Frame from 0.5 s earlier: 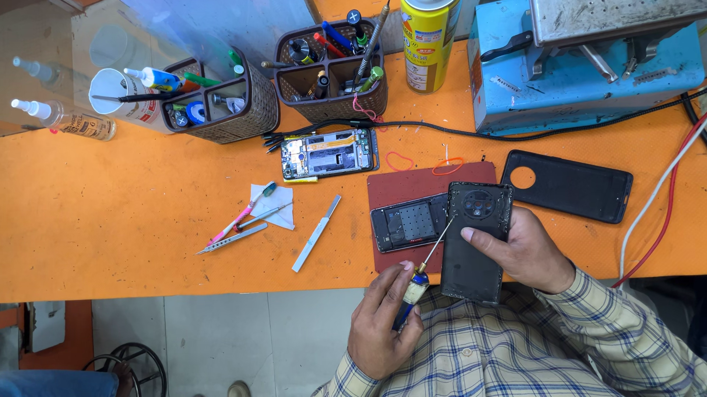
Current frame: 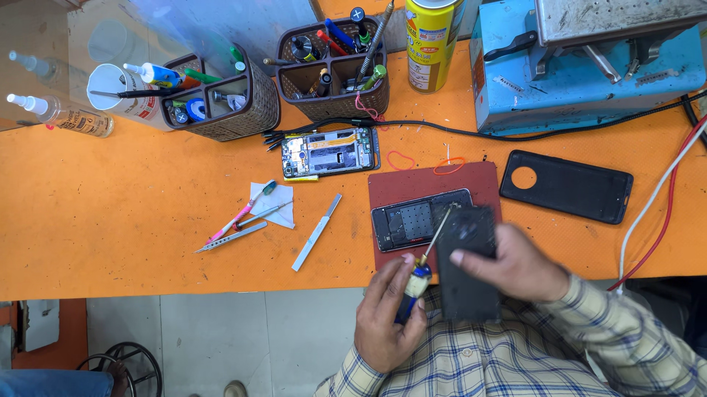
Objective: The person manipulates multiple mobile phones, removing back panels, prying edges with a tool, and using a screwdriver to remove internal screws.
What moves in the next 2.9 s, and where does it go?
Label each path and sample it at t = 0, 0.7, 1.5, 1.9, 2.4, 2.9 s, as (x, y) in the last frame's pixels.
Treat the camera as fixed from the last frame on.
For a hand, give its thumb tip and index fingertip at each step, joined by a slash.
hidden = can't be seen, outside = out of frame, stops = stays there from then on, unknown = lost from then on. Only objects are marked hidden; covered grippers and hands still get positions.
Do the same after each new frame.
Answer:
black phone back panel: (468, 265) (477, 243) (476, 245) (481, 249) (486, 244) (460, 245)
blue-handled rotary tool with metal shaft: (416, 285) (417, 289) (416, 288) (414, 290) (419, 278) (363, 258)
left hand: (418, 304)/(410, 258) (414, 311)/(410, 264) (414, 310)/(409, 262) (412, 310)/(407, 264) (419, 298)/(413, 251) (372, 274)/(343, 236)
right hand: (458, 262)/(448, 253) (468, 234)/(462, 219) (466, 238)/(459, 225) (470, 242)/(459, 228) (475, 236)/(467, 219) (450, 237)/(451, 211)

